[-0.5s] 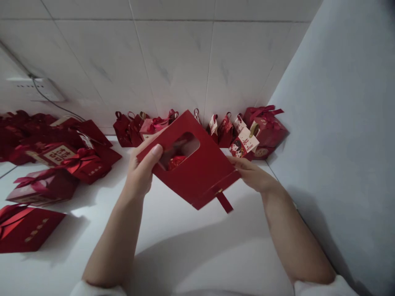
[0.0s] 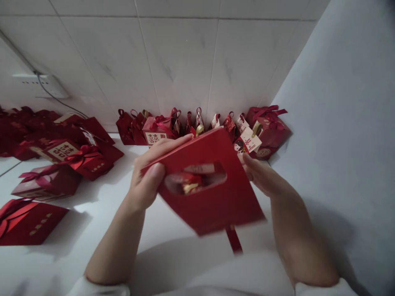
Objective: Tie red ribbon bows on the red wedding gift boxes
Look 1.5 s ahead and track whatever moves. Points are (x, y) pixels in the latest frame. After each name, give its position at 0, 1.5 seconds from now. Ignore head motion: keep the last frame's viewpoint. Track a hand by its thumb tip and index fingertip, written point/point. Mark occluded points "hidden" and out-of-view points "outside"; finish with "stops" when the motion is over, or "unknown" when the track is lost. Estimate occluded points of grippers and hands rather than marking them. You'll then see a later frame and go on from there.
left hand: (168, 168)/(187, 143) (171, 160)/(193, 138)
right hand: (242, 154)/(217, 160) (255, 156)/(223, 153)

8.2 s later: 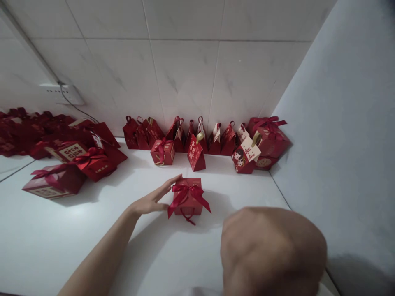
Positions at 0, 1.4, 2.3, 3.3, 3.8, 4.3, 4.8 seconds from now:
left hand: (172, 204)/(180, 177) (188, 194)/(186, 196) (188, 194)/(186, 197) (189, 194)/(186, 197) (189, 195)/(189, 194) (189, 194)/(186, 197) (189, 195)/(186, 196)
right hand: (236, 292)/(233, 291) (190, 181)/(195, 181) (193, 184)/(189, 185) (196, 195)/(198, 196) (190, 185)/(182, 185) (187, 187)/(187, 189) (187, 184)/(188, 188)

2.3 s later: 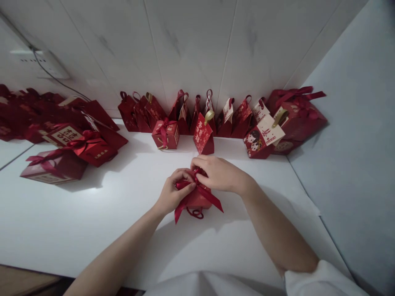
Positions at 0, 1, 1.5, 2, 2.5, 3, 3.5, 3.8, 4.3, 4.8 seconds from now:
right hand: (200, 172)/(196, 173) (205, 185)/(207, 186) (198, 174)/(188, 173) (194, 175)/(194, 177) (195, 173)/(195, 176) (194, 174)/(194, 176) (207, 177)/(202, 174) (207, 174)/(202, 175) (208, 174)/(202, 175) (202, 178)/(205, 176)

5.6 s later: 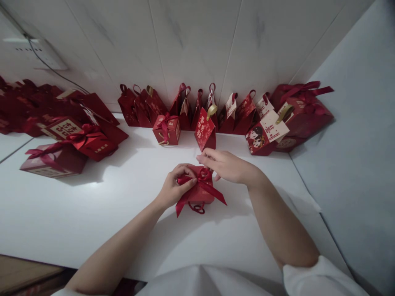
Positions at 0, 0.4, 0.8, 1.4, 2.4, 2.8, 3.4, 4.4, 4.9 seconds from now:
small red gift box with ribbon bow and cord handles: (199, 186) (199, 186) (199, 186) (199, 187) (198, 190) (196, 191) (189, 192) (191, 194) (191, 195)
left hand: (197, 179)/(194, 181) (197, 179)/(194, 181) (197, 179)/(194, 180) (198, 180)/(195, 181) (196, 185)/(196, 185) (184, 183)/(184, 176) (188, 179)/(176, 189) (194, 188)/(186, 193) (193, 190)/(177, 195)
right hand: (198, 158)/(203, 166) (212, 169)/(213, 174) (200, 169)/(199, 168) (195, 164)/(195, 164) (202, 174)/(200, 172) (199, 168)/(198, 169) (200, 183)/(196, 182) (193, 182)/(189, 173) (193, 179)/(189, 173)

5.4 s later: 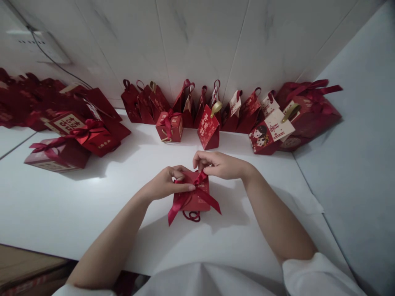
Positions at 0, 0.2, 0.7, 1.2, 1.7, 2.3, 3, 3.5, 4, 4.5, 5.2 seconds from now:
small red gift box with ribbon bow and cord handles: (193, 192) (192, 194) (191, 197) (189, 195) (185, 197) (188, 199) (192, 193) stops
left hand: (195, 186)/(176, 191) (195, 183)/(174, 189) (196, 189)/(173, 191) (187, 175)/(183, 187) (188, 170)/(187, 182) (190, 170)/(189, 182) (194, 187)/(176, 183) (194, 188)/(177, 185) (193, 187)/(175, 183) stops
right hand: (205, 172)/(196, 170) (199, 174)/(193, 171) (193, 172)/(189, 168) (194, 172)/(190, 172) (198, 187)/(181, 189) (204, 186)/(191, 197) (201, 173)/(200, 173) (220, 227)/(236, 228) (231, 231)/(246, 234) (243, 227)/(245, 232) (251, 213)/(250, 222)

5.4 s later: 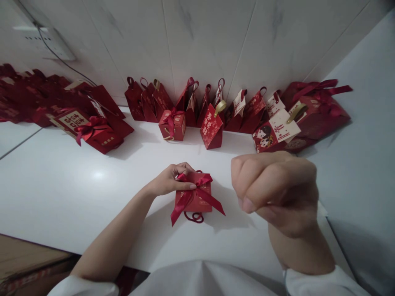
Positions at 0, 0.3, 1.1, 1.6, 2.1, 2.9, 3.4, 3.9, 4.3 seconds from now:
right hand: (254, 212)/(260, 223) (246, 212)/(260, 213) (242, 209)/(270, 208) (240, 208)/(272, 209) (248, 206)/(270, 212) (251, 212)/(279, 206) (251, 215)/(279, 218) (255, 228)/(277, 213) (248, 223)/(268, 216)

